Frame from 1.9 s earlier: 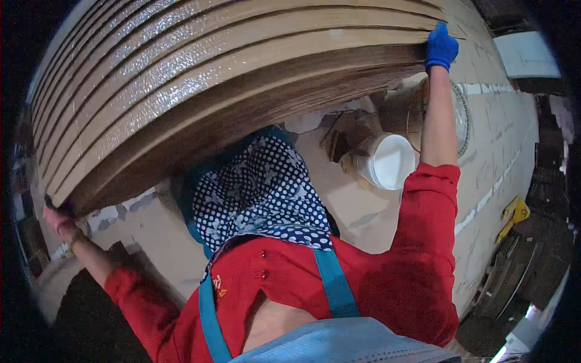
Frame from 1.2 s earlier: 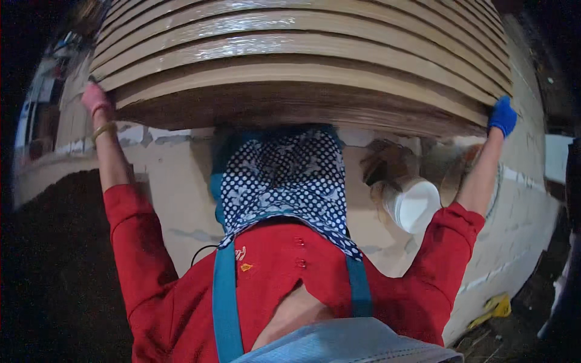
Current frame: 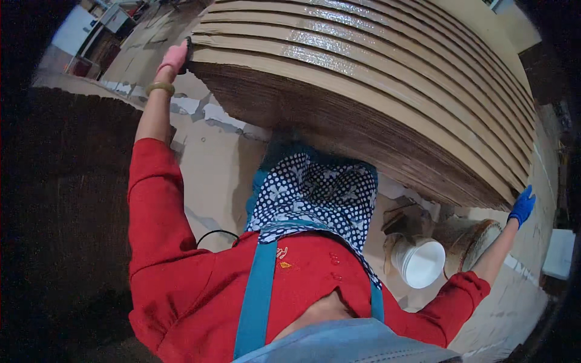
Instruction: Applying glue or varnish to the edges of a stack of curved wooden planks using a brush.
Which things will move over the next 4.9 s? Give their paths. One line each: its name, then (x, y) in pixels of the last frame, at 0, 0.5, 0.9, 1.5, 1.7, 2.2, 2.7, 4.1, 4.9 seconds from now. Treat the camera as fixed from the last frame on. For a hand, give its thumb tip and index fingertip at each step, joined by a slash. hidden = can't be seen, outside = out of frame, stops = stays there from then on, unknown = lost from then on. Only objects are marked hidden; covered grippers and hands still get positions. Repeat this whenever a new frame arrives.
fanned bunch of tan cardboard sheets: (377, 41) (387, 46) (421, 67) (419, 74) (410, 75) (403, 80) (378, 58) (411, 67) (419, 74)
left hand: (189, 40)/(187, 53) (162, 40)/(175, 31) (179, 27)/(171, 19) (193, 49)/(184, 34) (189, 36)/(187, 29) (204, 31)/(197, 32) (162, 20)/(167, 27) (183, 23)/(181, 29) (172, 28)/(179, 34)
right hand: (528, 191)/(531, 192) (521, 187)/(523, 187) (523, 204)/(522, 207) (522, 187)/(514, 196) (515, 177)/(513, 188) (513, 180)/(513, 184) (529, 188)/(537, 193) (527, 175)/(524, 185) (530, 185)/(525, 194)

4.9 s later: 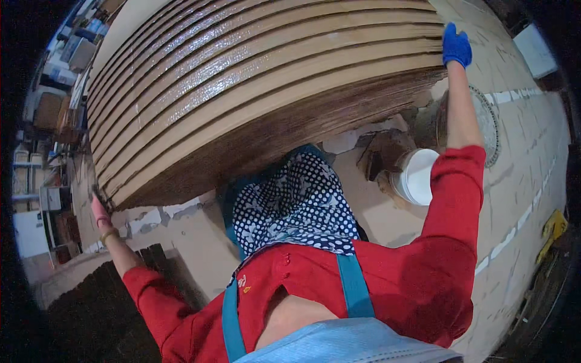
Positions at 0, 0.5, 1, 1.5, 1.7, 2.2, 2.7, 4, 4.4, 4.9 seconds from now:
fanned bunch of tan cardboard sheets: (245, 56) (241, 62) (239, 52) (242, 57) (240, 65) (239, 73) (208, 77) (214, 68) (236, 61) (242, 35)
left hand: (93, 188)/(101, 186) (92, 189)/(98, 194) (91, 187)/(87, 184) (114, 192)/(99, 187) (116, 189)/(100, 184) (108, 180)/(108, 179) (110, 179)/(112, 180) (104, 164)/(106, 169) (103, 167)/(105, 180) (87, 175)/(89, 168)
right hand: (452, 25)/(456, 36) (447, 40)/(452, 50) (457, 49)/(461, 50) (438, 38)/(443, 38) (442, 34)/(442, 44) (428, 37)/(433, 38) (429, 29)/(435, 34) (434, 15)/(441, 17) (438, 17)/(446, 30) (439, 23)/(444, 34)

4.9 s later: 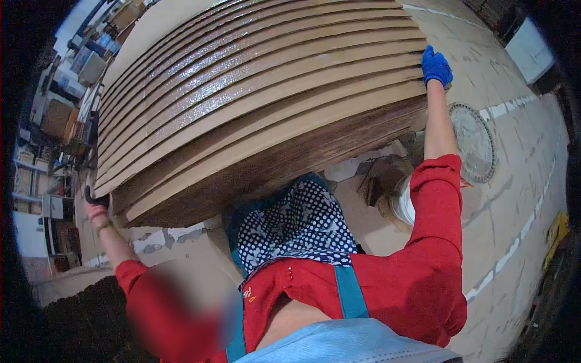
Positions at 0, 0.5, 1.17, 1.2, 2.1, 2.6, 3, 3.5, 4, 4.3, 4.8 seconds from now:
fanned bunch of tan cardboard sheets: (250, 68) (255, 72) (246, 88) (244, 91) (217, 94) (226, 98) (233, 77) (229, 70) (240, 74) (248, 87) (250, 96)
left hand: (95, 187)/(97, 181) (110, 180)/(114, 174) (112, 182)/(110, 184) (114, 184)/(110, 186) (112, 183)/(111, 194) (114, 194)/(120, 202) (116, 205)/(115, 218) (112, 214)/(106, 208) (93, 192)/(89, 186) (123, 206)/(108, 199) (119, 201)/(109, 200)
right hand: (430, 47)/(435, 58) (429, 45)/(436, 54) (433, 43)/(437, 50) (433, 44)/(437, 49) (431, 41)/(439, 51) (431, 43)/(436, 54) (430, 57)/(439, 74) (433, 58)/(441, 73) (437, 74)/(444, 62) (430, 63)/(435, 64) (422, 58)/(427, 64)

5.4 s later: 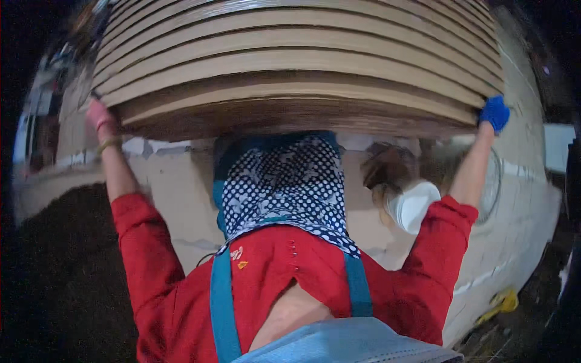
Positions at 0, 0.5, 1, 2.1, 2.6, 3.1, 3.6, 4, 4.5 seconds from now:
fanned bunch of tan cardboard sheets: (295, 29) (261, 17) (265, 9) (270, 4) (266, 12) (263, 8) (295, 20) (302, 6) (306, 21)
left hand: (101, 97)/(98, 105) (94, 99)/(102, 105) (102, 93)/(106, 99) (92, 90)/(94, 97) (93, 107)/(99, 109) (86, 106)/(89, 114) (87, 115)/(91, 107) (79, 110)/(78, 108) (90, 121)/(88, 120)
right hand: (491, 96)/(492, 101) (503, 102)/(502, 114) (499, 96)/(499, 106) (508, 88)/(508, 94) (512, 96)/(513, 108) (504, 99)/(501, 108) (504, 113)/(508, 120) (508, 117)/(507, 105) (500, 104)/(497, 111)

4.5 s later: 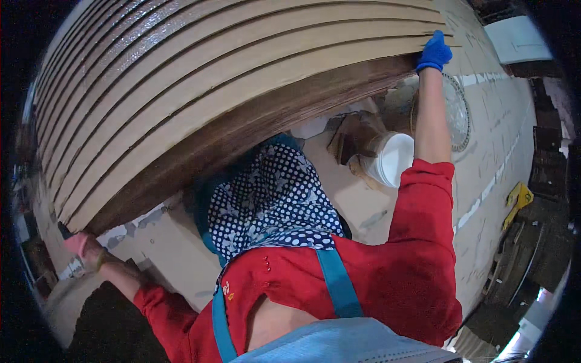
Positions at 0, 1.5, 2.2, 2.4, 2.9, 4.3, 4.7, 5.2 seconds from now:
fanned bunch of tan cardboard sheets: (204, 47) (178, 56) (172, 39) (173, 43) (194, 29) (179, 41) stops
wide glue brush with wooden handle: (345, 151) (345, 151) (345, 151) (345, 151) (345, 151) (343, 148) (343, 156) (400, 164)
left hand: (68, 227)/(66, 227) (81, 211)/(80, 212) (57, 196)/(64, 201) (59, 204)/(64, 208) (56, 211)/(61, 214) (52, 180)/(50, 196) stops
right hand: (432, 30)/(432, 39) (422, 23)/(424, 30) (427, 11)/(427, 6) (431, 13)/(431, 14) (443, 17)/(440, 25) (353, 143)/(350, 137) (351, 154)/(350, 148) (402, 165)/(405, 162)

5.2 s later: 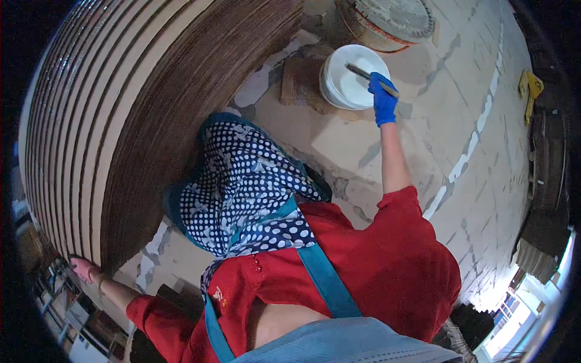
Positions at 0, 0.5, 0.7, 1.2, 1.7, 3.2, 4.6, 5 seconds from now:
wide glue brush with wooden handle: (370, 79) (357, 81) (355, 83) (390, 76) (383, 66) (79, 106) (48, 116) (61, 162)
left hand: (70, 257)/(75, 267) (70, 257)/(76, 267) (70, 257)/(77, 266) (70, 257)/(76, 266) (73, 255)/(77, 262) (63, 240)/(66, 248) stops
right hand: (372, 79)/(374, 74) (357, 82)/(359, 79) (358, 81)/(357, 81) (410, 85)/(396, 78) (396, 71)/(389, 66) (55, 123)/(60, 114) (39, 127)/(44, 115) (43, 185)/(50, 164)

